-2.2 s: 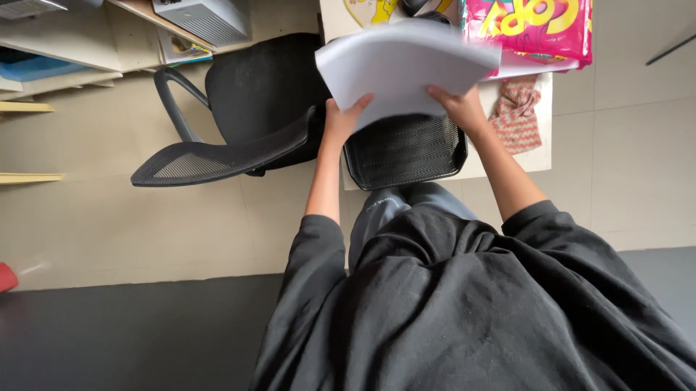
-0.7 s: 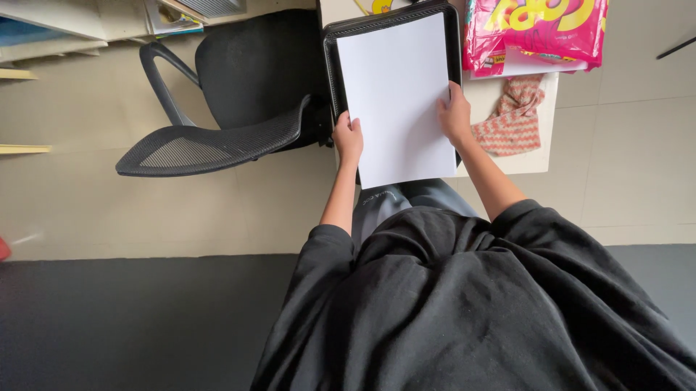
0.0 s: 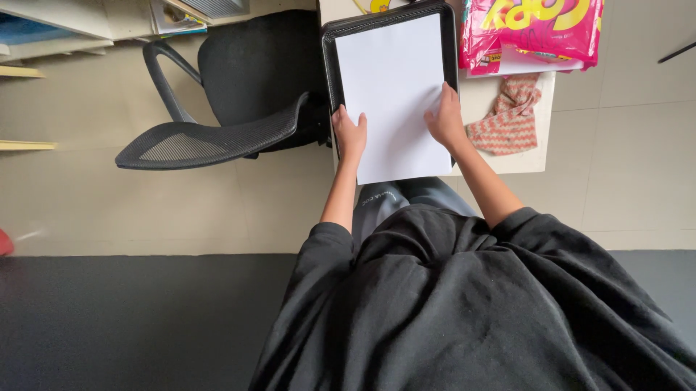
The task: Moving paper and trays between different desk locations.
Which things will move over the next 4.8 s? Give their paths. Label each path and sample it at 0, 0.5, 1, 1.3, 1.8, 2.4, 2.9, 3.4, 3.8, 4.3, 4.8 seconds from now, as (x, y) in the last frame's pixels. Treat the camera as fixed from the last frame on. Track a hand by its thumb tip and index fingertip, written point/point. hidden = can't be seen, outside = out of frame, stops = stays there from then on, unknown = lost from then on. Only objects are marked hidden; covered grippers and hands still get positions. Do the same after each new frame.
long stack of white paper: (395, 98) (392, 99) (388, 94) (379, 91) (381, 95) (379, 92) (374, 88) (377, 89) (378, 98) (318, 90) (183, 111)
black mesh paper tray: (391, 91) (391, 91) (391, 91) (391, 91) (391, 91) (391, 91) (370, 91) (370, 95) (355, 108) (163, 144) outside
left hand: (363, 114)/(341, 104) (355, 111)/(341, 103) (350, 112)/(337, 101) (352, 114)/(332, 106) (347, 105)/(337, 112) (346, 108)/(328, 101) (323, 133)/(311, 121) (325, 131)/(318, 129) (327, 128)/(320, 135) (258, 137)/(252, 140) (147, 170)/(149, 177)
right hand: (428, 112)/(446, 82) (427, 109)/(441, 82) (448, 103)/(454, 81) (416, 106)/(429, 75) (417, 93)/(429, 73) (416, 94)/(425, 76) (434, 104)/(442, 87) (434, 102)/(450, 99) (437, 100)/(446, 107) (398, 90)/(412, 90) (252, 72)/(262, 69)

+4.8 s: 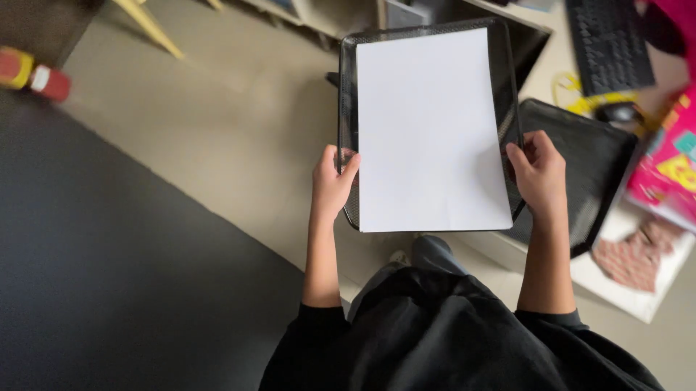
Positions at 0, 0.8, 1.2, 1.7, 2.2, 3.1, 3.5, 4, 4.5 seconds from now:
long stack of white paper: (428, 133) (371, 109) (358, 47) outside outside outside outside outside outside
black mesh paper tray: (430, 126) (367, 107) (358, 47) outside outside outside outside outside outside
left hand: (358, 155)/(349, 159) (310, 155)/(306, 161) (297, 89)/(293, 93) outside outside outside outside outside (407, 107)/(429, 100)
right hand: (511, 144)/(518, 147) (438, 108)/(445, 105) (433, 75)/(442, 75) outside outside outside outside outside (458, 123)/(479, 117)

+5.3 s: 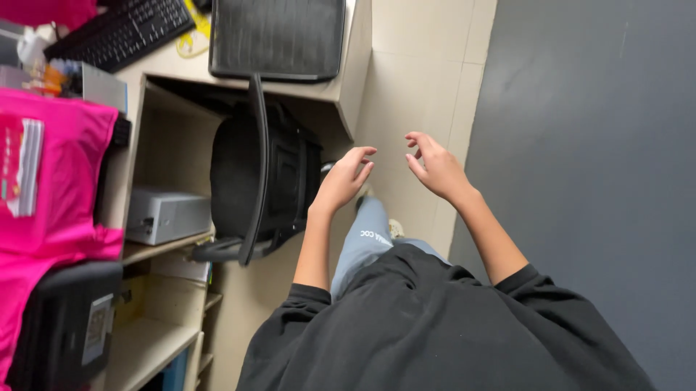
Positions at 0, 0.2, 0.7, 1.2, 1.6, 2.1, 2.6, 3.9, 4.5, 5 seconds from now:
long pink and teal paper pack: hidden hidden outside outside outside outside outside (322, 214) (256, 196) (226, 128)
left hand: (371, 164)/(372, 150) (367, 113)/(366, 101) outside outside outside outside outside (368, 241)/(361, 244) (290, 231)/(283, 230) (240, 173)/(234, 169)
right hand: (407, 157)/(407, 137) (415, 112)/(416, 94) outside outside outside outside outside (342, 160)/(333, 162) (293, 159)/(285, 153) (277, 112)/(272, 101)

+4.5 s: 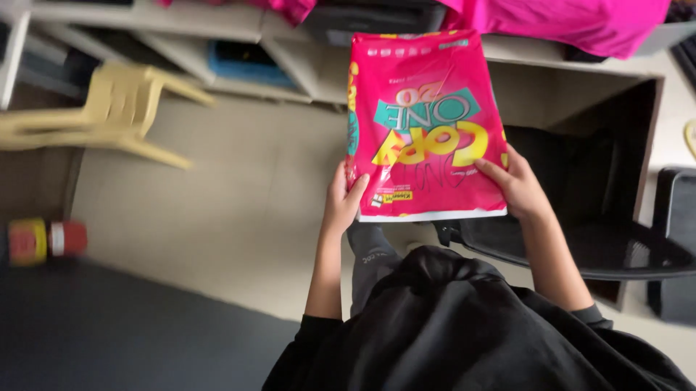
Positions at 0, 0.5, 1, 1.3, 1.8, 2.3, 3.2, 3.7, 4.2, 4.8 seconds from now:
long pink and teal paper pack: (425, 126) (525, 24) outside outside outside outside (640, 164) (550, 227) (522, 220) (570, 275)
left hand: (365, 176)/(360, 161) (435, 76)/(435, 63) outside outside outside outside (493, 153)/(499, 136) (480, 194)/(477, 188) (462, 195)/(459, 189) (485, 242)/(493, 236)
right hand: (479, 162)/(478, 143) (540, 120)/(551, 106) (638, 18)/(650, 3) outside outside outside (534, 207)/(525, 215) (493, 239)/(481, 244) (473, 234)/(472, 243) (504, 250)/(526, 245)

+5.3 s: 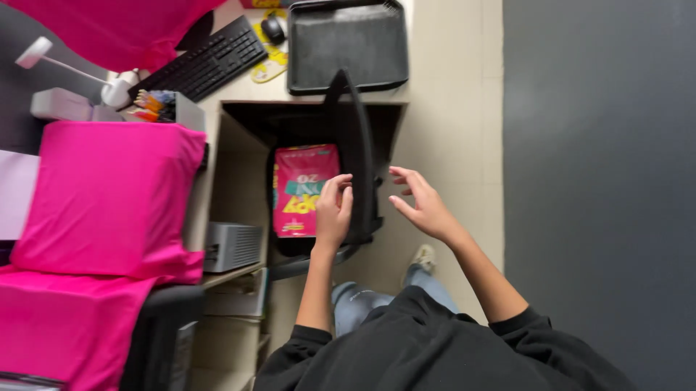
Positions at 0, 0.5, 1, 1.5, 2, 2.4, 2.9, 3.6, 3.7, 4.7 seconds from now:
left hand: (348, 186)/(348, 175) (446, 144)/(447, 135) (441, 51)/(437, 49) outside outside outside outside outside outside outside
right hand: (393, 198)/(392, 167) (499, 156)/(500, 127) (520, 53)/(522, 31) outside outside outside outside outside outside outside

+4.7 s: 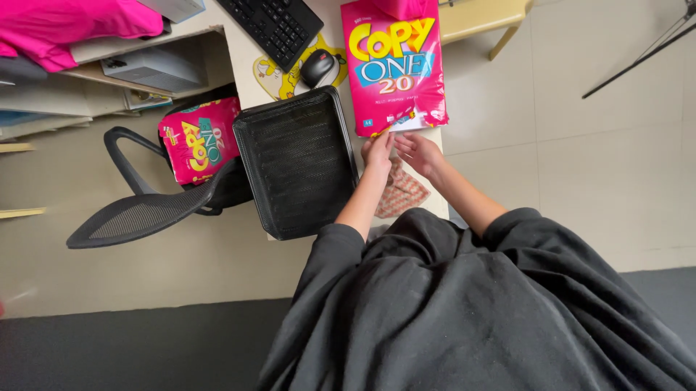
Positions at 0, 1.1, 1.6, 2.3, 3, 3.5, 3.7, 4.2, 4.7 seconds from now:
pink and blue A4 paper pack: (394, 67) (424, 52) stops
A4 stack of white paper: (409, 124) (408, 114) (414, 134) (448, 148) (459, 150) (470, 157) (462, 114) (427, 32) (439, 58)
left hand: (386, 129)/(383, 128) (385, 121)/(386, 118) (386, 150)/(385, 145) (407, 165)/(411, 161) (419, 166)/(415, 159) (423, 182)/(417, 166) (418, 156)/(407, 137) (387, 81)/(364, 64) (395, 93)/(381, 82)
right hand: (411, 134)/(404, 134) (414, 112)/(412, 115) (424, 140)/(421, 140) (465, 172)/(461, 174) (536, 151)/(491, 150) (510, 157)/(503, 141) (506, 127)/(506, 105) (468, 53)/(471, 40) (468, 67)/(470, 57)

